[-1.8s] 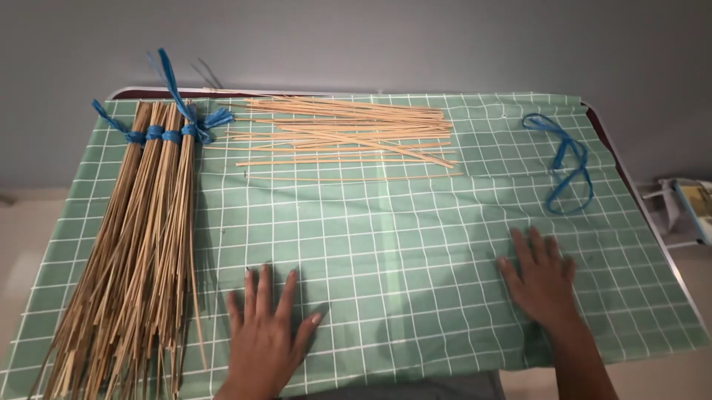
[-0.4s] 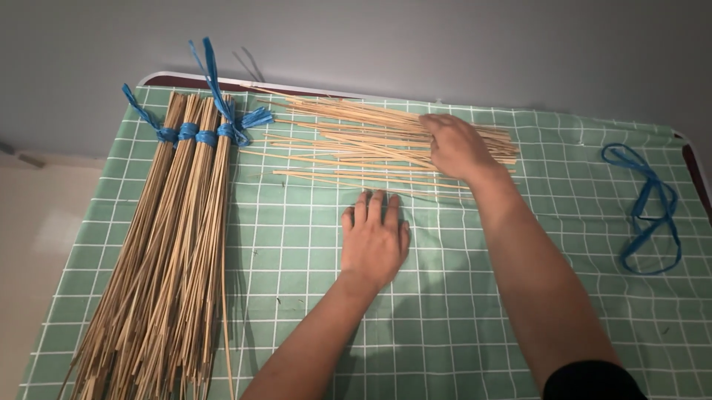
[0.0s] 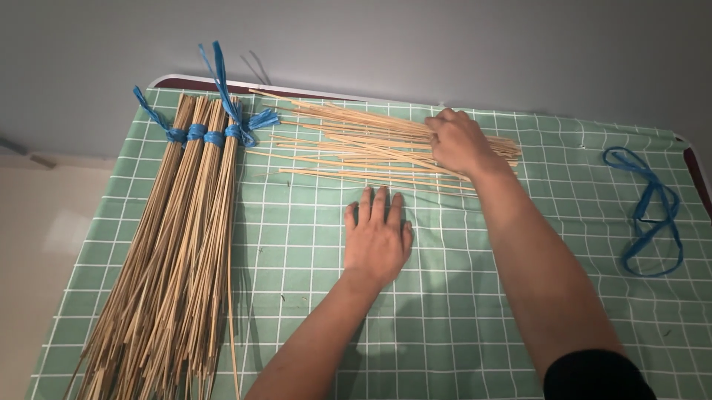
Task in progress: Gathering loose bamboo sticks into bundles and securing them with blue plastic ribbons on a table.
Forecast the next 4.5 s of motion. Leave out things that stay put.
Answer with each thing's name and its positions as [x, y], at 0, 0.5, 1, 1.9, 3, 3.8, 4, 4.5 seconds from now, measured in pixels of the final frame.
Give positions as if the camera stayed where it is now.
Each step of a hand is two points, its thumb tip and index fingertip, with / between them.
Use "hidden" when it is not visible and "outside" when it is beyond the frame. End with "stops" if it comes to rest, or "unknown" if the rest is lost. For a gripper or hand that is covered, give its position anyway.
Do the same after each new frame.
bunch of loose bamboo sticks: [387, 142] [383, 151] [384, 151] [384, 148] [392, 140] [658, 121] outside outside
left hand: [408, 226]/[398, 197] [414, 225]/[399, 195] [414, 225]/[398, 196] [413, 228]/[398, 199] [414, 227]/[399, 199] [419, 240]/[399, 205] [425, 243]/[405, 209] outside/[679, 318]
right hand: [434, 138]/[427, 126] [414, 176]/[417, 141] [414, 184]/[409, 143] [426, 170]/[418, 146] [424, 155]/[423, 146] [550, 134]/[541, 141] [583, 167]/[545, 188] [488, 284]/[503, 293]

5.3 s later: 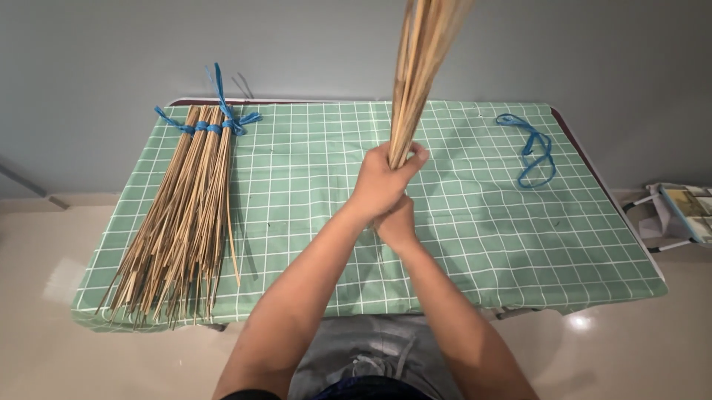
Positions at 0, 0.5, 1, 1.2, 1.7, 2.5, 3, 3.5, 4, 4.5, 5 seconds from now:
bunch of loose bamboo sticks: [408, 106] [406, 113] [395, 111] [401, 113] [347, 119] [300, 119] [305, 129] [308, 128] [365, 121] [397, 119] [395, 112]
left hand: [424, 154]/[422, 152] [412, 178]/[411, 174] [408, 184]/[407, 183] [412, 186]/[410, 179] [374, 118]/[383, 140] [335, 109]/[344, 128] [337, 126]/[349, 143] [343, 128]/[352, 145] [397, 152]/[396, 169] [410, 167]/[403, 195] [405, 189]/[402, 194]
right hand: [352, 188]/[364, 177] [329, 205]/[342, 186] [320, 222]/[333, 195] [320, 227]/[332, 197] [349, 241]/[361, 193] [362, 238]/[371, 232] [373, 237]/[371, 230] [370, 237]/[375, 232] [356, 219]/[357, 220] [362, 217]/[357, 202] [358, 219]/[353, 211]

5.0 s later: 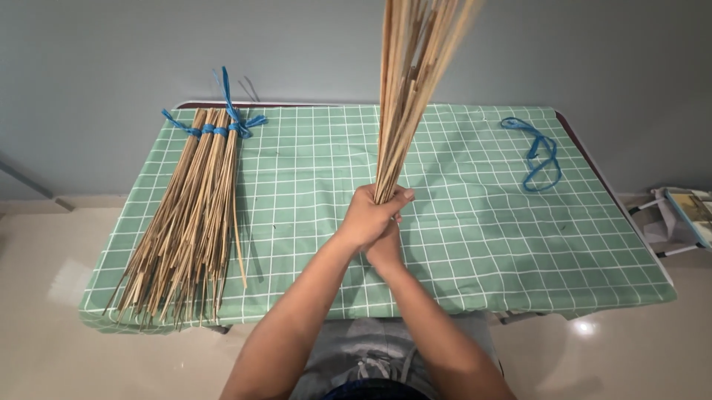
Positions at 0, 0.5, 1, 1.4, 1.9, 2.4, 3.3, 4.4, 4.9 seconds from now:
bunch of loose bamboo sticks: [402, 117] [407, 122] [378, 116] [365, 117] [387, 123] [398, 124] [306, 126] [172, 152] [338, 151]
single thin bamboo stick: hidden hidden hidden hidden hidden hidden hidden [412, 201] [421, 176]
left hand: [413, 193]/[408, 198] [408, 197]/[405, 200] [404, 182]/[398, 183] [336, 105]/[386, 111] [370, 140]/[395, 143] [420, 162]/[412, 152] [321, 94]/[321, 122] [169, 120]/[184, 143] [353, 161]/[365, 175]
right hand: [364, 223]/[359, 215] [365, 227]/[361, 227] [365, 216]/[359, 225] [341, 220]/[343, 229] [350, 219]/[348, 232] [355, 212]/[354, 229] [376, 237]/[373, 213] [515, 234]/[500, 227] [535, 180]/[528, 184]

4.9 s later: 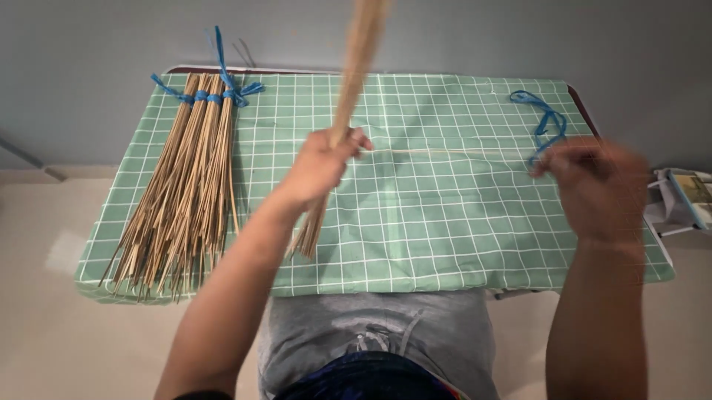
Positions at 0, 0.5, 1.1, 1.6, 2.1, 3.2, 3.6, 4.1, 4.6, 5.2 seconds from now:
bunch of loose bamboo sticks: [342, 122] [375, 123] [333, 123] [338, 113] [346, 117] [380, 96] [381, 94] [373, 102] [370, 110] [357, 152]
single thin bamboo stick: [428, 151] [400, 154] [370, 158] [356, 161] hidden hidden hidden hidden hidden hidden
left hand: [357, 133]/[369, 148] [401, 128]/[410, 144] [353, 104]/[372, 102] [362, 103]/[377, 130] [375, 103]/[380, 146] [407, 147]/[401, 155] [403, 148]/[399, 154] [396, 157]/[385, 149] [384, 142]/[389, 171] [364, 206]/[357, 229]
right hand: [550, 157]/[543, 162] [446, 153]/[456, 112] [382, 230]/[381, 219] [374, 221]/[373, 215] [354, 239]/[376, 182] [354, 205]/[352, 211] [349, 200]/[345, 204] [351, 197]/[345, 198] [368, 222]/[361, 193] [527, 136]/[547, 139]

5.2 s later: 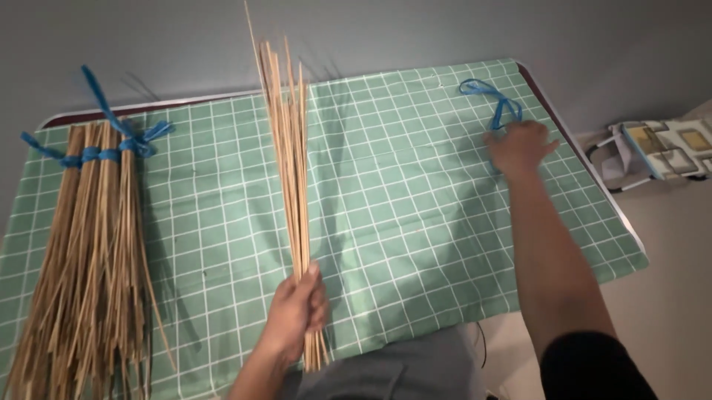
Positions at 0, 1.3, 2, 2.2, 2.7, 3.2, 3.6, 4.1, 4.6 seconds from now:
bunch of loose bamboo sticks: [295, 200] [222, 204] [206, 206] [210, 198] [221, 193] [232, 199] [212, 209] [218, 307] [277, 361]
blue plastic ribbon: [503, 109] [364, 249] [393, 226] [374, 261] [369, 275] [381, 280] [409, 270] [362, 267] [329, 255]
left hand: [315, 264]/[311, 294] [283, 239]/[295, 238] [261, 226]/[281, 234] [279, 230]/[296, 239] [290, 231]/[302, 244] [309, 254]/[304, 225] [334, 302]/[349, 238] [337, 267]/[308, 261] [378, 272]/[364, 301]
right hand: [486, 133]/[506, 132] [355, 275]/[348, 257] [369, 254]/[352, 239] [324, 323]/[318, 311] [327, 287]/[337, 311] [328, 285]/[341, 306] [360, 289]/[371, 295] [426, 236]/[411, 219] [365, 245]/[372, 251]

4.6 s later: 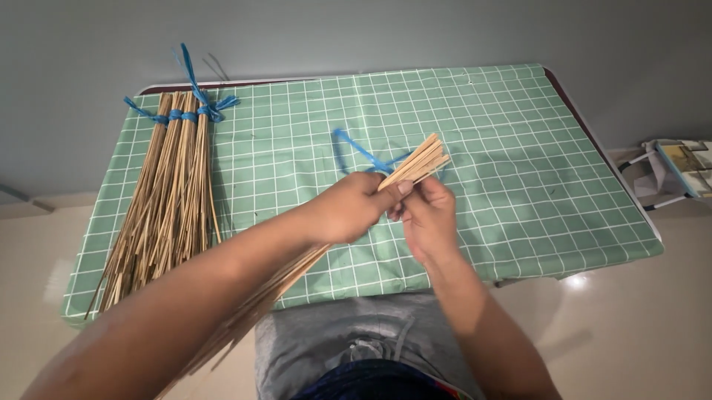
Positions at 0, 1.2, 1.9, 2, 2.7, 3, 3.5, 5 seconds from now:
bunch of loose bamboo sticks: [320, 247] [275, 260] [284, 254] [289, 246] [328, 262] [346, 274] [318, 254] [307, 310]
blue plastic ribbon: [370, 158] [374, 213] [387, 190] [378, 182] [355, 166] [373, 167] [338, 170] [402, 213]
left hand: [406, 183]/[392, 214] [402, 284]/[398, 270] [391, 227]/[386, 199] [384, 220]/[377, 209] [383, 194]/[383, 206] [398, 208]/[402, 222] [371, 179]/[374, 199] [433, 303]/[402, 314]
right hand: [394, 181]/[400, 185] [419, 212]/[408, 218] [457, 240]/[451, 246] [448, 240]/[450, 242] [411, 192]/[406, 182] [419, 181]/[423, 179] [404, 232]/[399, 213] [443, 258]/[440, 258]

